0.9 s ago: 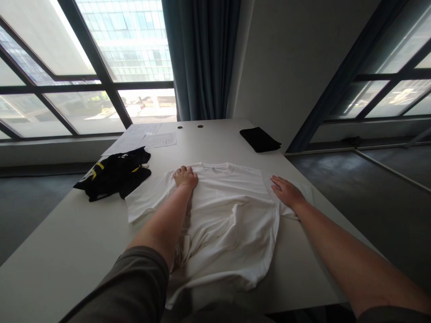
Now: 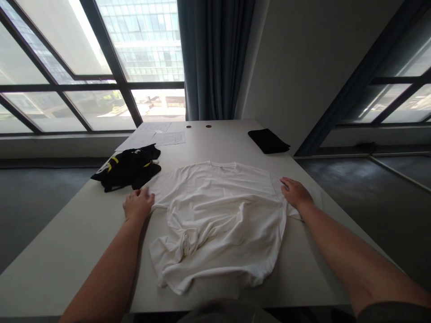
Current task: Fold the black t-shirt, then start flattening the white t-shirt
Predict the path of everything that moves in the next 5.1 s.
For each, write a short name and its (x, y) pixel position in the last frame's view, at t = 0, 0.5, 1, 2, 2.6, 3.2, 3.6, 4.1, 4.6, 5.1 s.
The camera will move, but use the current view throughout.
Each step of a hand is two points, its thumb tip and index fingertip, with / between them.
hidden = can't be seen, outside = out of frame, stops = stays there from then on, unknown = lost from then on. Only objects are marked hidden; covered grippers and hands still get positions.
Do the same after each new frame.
white t-shirt: (222, 218) (224, 219) (225, 219) (226, 217) (226, 212) (225, 208) (219, 209) (222, 208) (224, 210) (225, 215)
left hand: (151, 195)/(147, 189) (149, 189)/(142, 182) (157, 181)/(152, 173) (199, 196)/(197, 185) (196, 174)/(191, 167) (193, 167)/(188, 162) (193, 165)/(188, 160) (192, 165)/(189, 160) (204, 198)/(210, 192) (186, 231)/(195, 214)
right hand: (283, 186)/(279, 180) (284, 186)/(282, 181) (284, 186)/(282, 181) (284, 185)/(282, 180) (271, 176)/(273, 170) (265, 166)/(266, 167) (219, 174)/(224, 167) (230, 193)/(231, 182) (250, 199)/(249, 189) (254, 202)/(251, 192)

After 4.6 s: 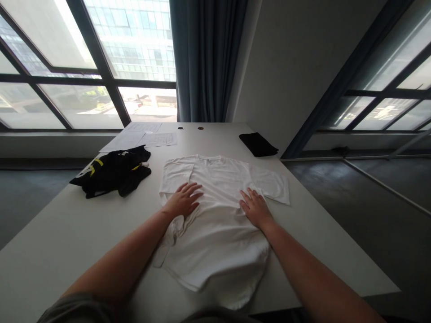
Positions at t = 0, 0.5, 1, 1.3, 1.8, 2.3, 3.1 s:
left hand: (197, 202)/(202, 195) (178, 238)/(188, 219) (167, 206)/(169, 197) (168, 207)/(169, 198) (168, 208)/(170, 198) (169, 209)/(170, 198) (172, 188)/(175, 180)
right hand: (241, 201)/(241, 192) (246, 205)/(242, 195) (276, 188)/(280, 189) (278, 187)/(284, 183) (271, 176)/(269, 170) (229, 190)/(227, 182) (230, 177)/(229, 169)

